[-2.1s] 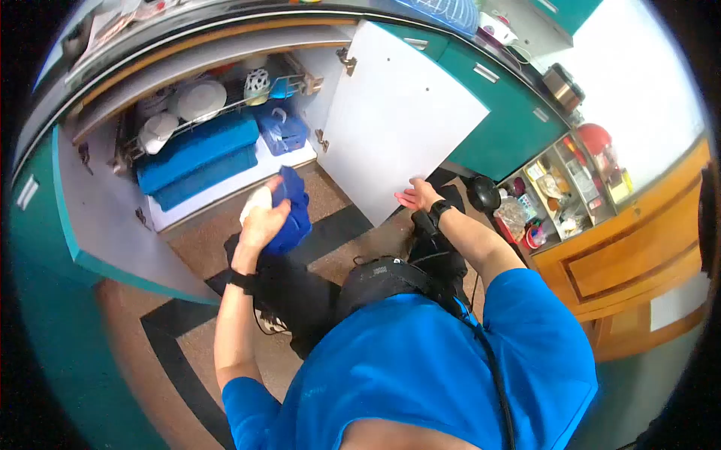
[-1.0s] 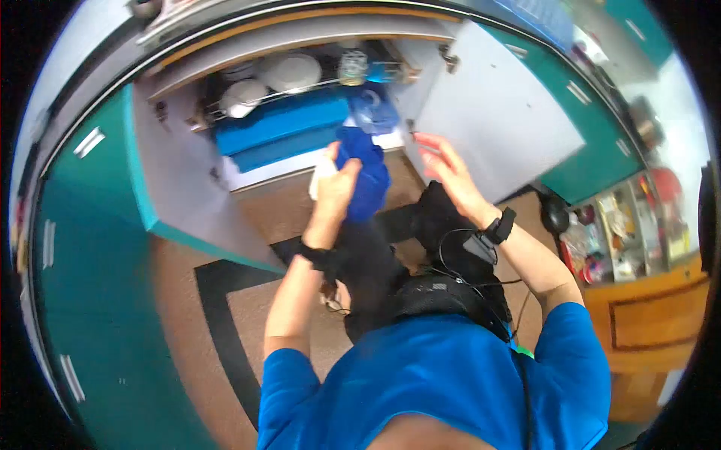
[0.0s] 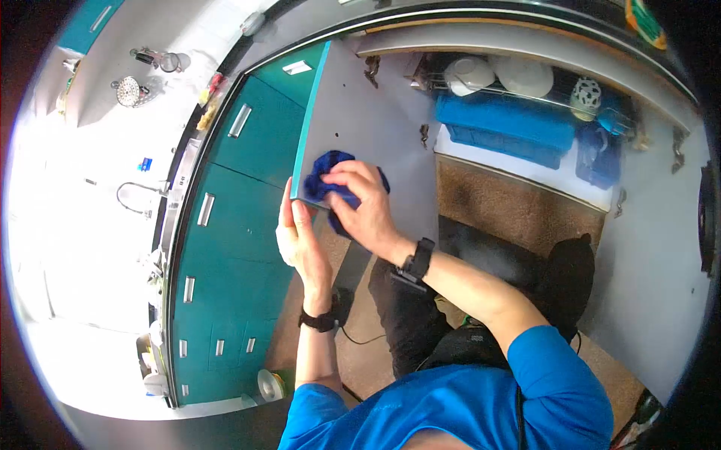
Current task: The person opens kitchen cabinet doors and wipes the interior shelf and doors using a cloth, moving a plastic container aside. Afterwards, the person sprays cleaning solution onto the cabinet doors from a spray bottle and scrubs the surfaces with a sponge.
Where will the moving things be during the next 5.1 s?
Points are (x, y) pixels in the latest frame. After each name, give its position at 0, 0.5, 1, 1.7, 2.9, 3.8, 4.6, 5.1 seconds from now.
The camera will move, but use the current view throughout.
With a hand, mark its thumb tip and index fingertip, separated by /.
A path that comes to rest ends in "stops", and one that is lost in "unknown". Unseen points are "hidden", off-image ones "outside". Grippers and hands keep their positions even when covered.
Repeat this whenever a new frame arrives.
blue cleaning cloth: (336, 186) (342, 154) (332, 153) (338, 188) (316, 69) (326, 52) (377, 198) (423, 227)
teal cabinet door with white inside: (370, 135) (362, 131) (363, 126) (352, 140) (353, 152) (355, 148) (371, 154) (360, 163)
left hand: (294, 198)/(289, 179) (291, 196)/(290, 182) (294, 195)/(296, 186) (284, 198)/(284, 189) (287, 185)/(288, 171) (287, 188)/(289, 180) (292, 200)/(302, 195) (284, 201)/(273, 198)
right hand: (334, 185)/(333, 171) (343, 168)/(339, 157) (330, 153)/(326, 142) (331, 203)/(326, 192) (303, 59)/(310, 58) (326, 43)/(322, 34) (368, 222)/(364, 194) (417, 242)/(418, 222)

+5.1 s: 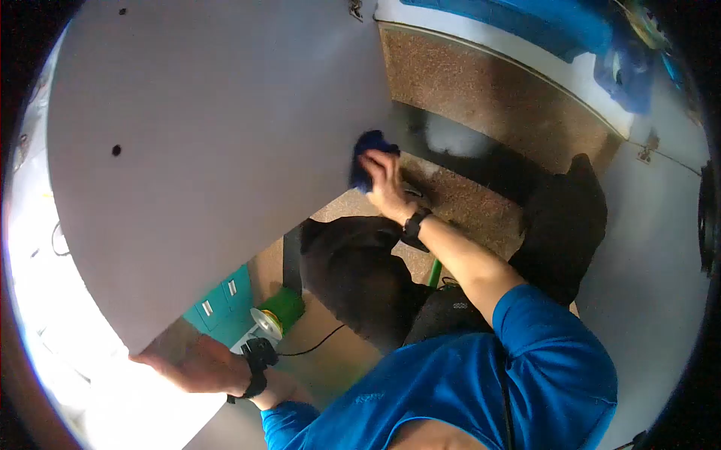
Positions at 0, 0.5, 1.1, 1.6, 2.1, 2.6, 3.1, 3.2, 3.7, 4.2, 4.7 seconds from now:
blue cleaning cloth: (368, 157) (384, 60) (372, 31) outside (384, 5) (447, 23) (536, 59) (548, 67) (606, 113) (597, 146) (622, 129)
teal cabinet door with white inside: (208, 135) (215, 118) (204, 132) (219, 117) (220, 112) (217, 126) (222, 111) (220, 110) (228, 94) (241, 66) (241, 66)
left hand: (127, 354)/(119, 311) (174, 334)/(153, 343) (207, 304)/(195, 296) (204, 295)/(192, 281) (202, 291)/(189, 272) (200, 296)/(185, 278) (188, 291)/(173, 275) (183, 292)/(168, 278) (162, 290)/(154, 273) (606, 159)/(604, 148) (618, 72)/(613, 53)
right hand: (363, 178)/(359, 156) (377, 63)/(386, 51) (366, 39)/(372, 30) outside (385, 17)/(380, 5) (449, 36)/(440, 11) (545, 75)/(532, 46) (557, 82)/(546, 53) (608, 117)/(612, 110) (606, 135)/(612, 129) (631, 112)/(653, 119)

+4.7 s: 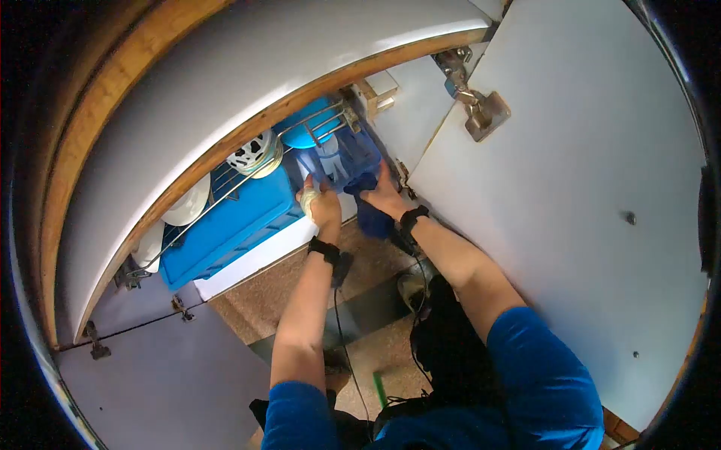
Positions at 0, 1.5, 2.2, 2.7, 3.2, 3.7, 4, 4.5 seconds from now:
blue cleaning cloth: (372, 208) (386, 270) (414, 295) (385, 312) (374, 311) (334, 147) (352, 126) (371, 183)
translucent blue plastic container: (341, 161) (335, 203) (353, 239) (327, 291) (322, 305) stops
left hand: (323, 181)/(308, 172) (309, 230)/(309, 223) (348, 279)/(329, 262) (341, 325)/(320, 317) (335, 331)/(323, 326) (290, 336)/(281, 334) (275, 326)/(268, 323) (265, 333)/(255, 328)
right hand: (361, 189)/(386, 154) (379, 255)/(385, 221) (403, 280)/(390, 245) (387, 305)/(363, 283) (377, 301)/(354, 291) (322, 149)/(318, 130) (332, 132)/(326, 117) (375, 197)/(365, 178)

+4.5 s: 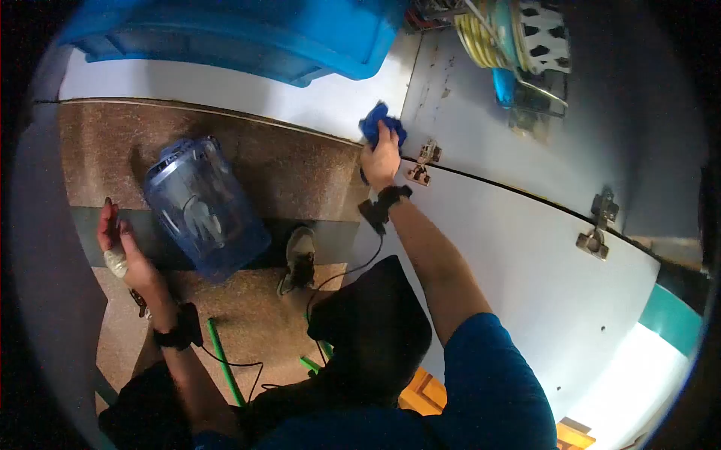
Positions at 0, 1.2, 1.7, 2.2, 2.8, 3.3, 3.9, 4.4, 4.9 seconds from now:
blue cleaning cloth: (382, 127) (354, 134) (311, 222) (268, 230) (271, 250) hidden hidden (343, 210) (346, 187)
translucent blue plastic container: (206, 208) (206, 208) (206, 208) (203, 207) (210, 208) (282, 222) (358, 172) (364, 128) (387, 105)
left hand: (124, 222)/(110, 203) (138, 216)/(125, 196) (154, 220)/(150, 204) (169, 206)/(159, 197) (180, 217)/(179, 209) (254, 223)/(233, 213) (352, 151)/(320, 128) (355, 108)/(325, 97) (357, 132)/(350, 134)
right hand: (371, 141)/(382, 118) (353, 154)/(347, 124) (318, 211)/(310, 188) (271, 232)/(244, 197) (267, 244)/(247, 211) (313, 273)/(310, 230) (369, 222)/(375, 191) (365, 181)/(365, 170) (372, 177)/(355, 171)

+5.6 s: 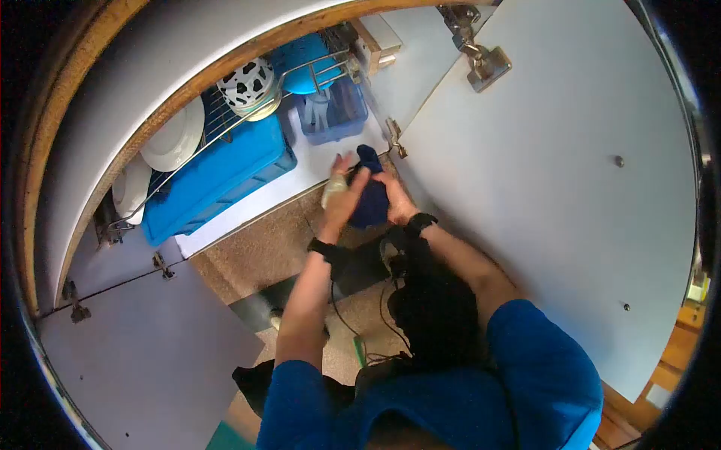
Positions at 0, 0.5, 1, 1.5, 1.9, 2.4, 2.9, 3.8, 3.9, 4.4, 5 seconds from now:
blue cleaning cloth: (370, 193) (382, 132) (385, 166) (449, 58) (454, 99) (286, 446) outside outside outside (250, 442) (214, 399)
teal cabinet door with white inside: (152, 354) (152, 354) (152, 354) (152, 354) (152, 354) (152, 354) (152, 354) (141, 359) (142, 358) (130, 326) (118, 290)
teal cabinet door with white inside: (563, 186) (563, 186) (563, 186) (563, 186) (563, 186) (563, 186) (563, 186) (516, 189) (501, 194) (441, 273) (312, 242)
left hand: (363, 168)/(347, 151) (382, 141)/(378, 121) (388, 157)/(390, 144) (438, 41)/(436, 5) (447, 95)/(468, 55) (267, 445)/(243, 427) outside outside outside (231, 431)/(222, 410) (209, 379)/(187, 350)
right hand: (375, 170)/(367, 170) (396, 179)/(383, 179) (387, 198)/(379, 198) (365, 181)/(359, 183) (356, 172)/(346, 173) (308, 180)/(294, 163) unknown

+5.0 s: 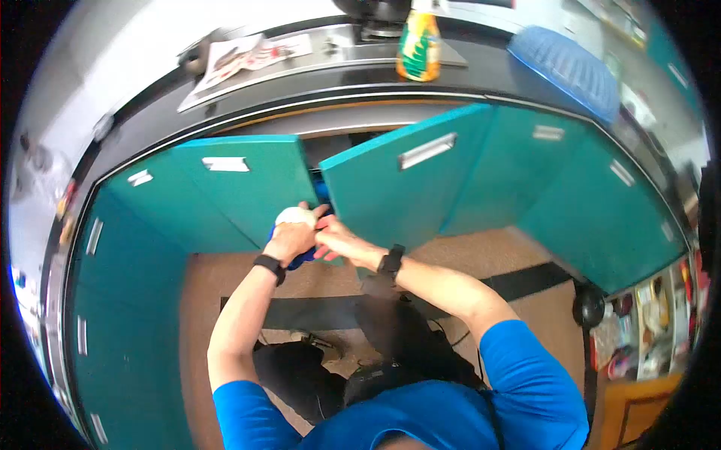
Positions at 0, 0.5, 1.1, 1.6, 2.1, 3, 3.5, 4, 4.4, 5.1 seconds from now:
blue cleaning cloth: (300, 250) (289, 244) (292, 266) (322, 295) (330, 317) (270, 234) (133, 252) (74, 211) (60, 183) (51, 239)
teal cabinet door with white inside: (254, 193) (262, 189) (261, 179) stops
teal cabinet door with white inside: (406, 186) (399, 173) (404, 164) (404, 164) (404, 164) (404, 164) (404, 164) (404, 164) hidden hidden
green and yellow spray bottle: (419, 45) (419, 45) (419, 45) (419, 45) (422, 36) (508, 234) (255, 208) (132, 174) (112, 148) (87, 169)
left hand: (319, 227)/(325, 205) (294, 222)/(300, 202) (288, 251)/(283, 230) (316, 280)/(312, 259) (324, 302)/(323, 282) (254, 221)/(239, 206) (116, 242)/(112, 244) (60, 204)/(62, 207) (49, 182)/(49, 185) (45, 232)/(40, 233)
right hand: (315, 235)/(315, 227) (308, 206)/(305, 205) (314, 183)/(311, 187) (427, 28)/(476, 14) (432, 14)/(465, 1) (512, 212)/(511, 192) (227, 185)/(219, 170) (90, 142)/(96, 136) (77, 119)/(87, 119) (60, 149)/(68, 147)

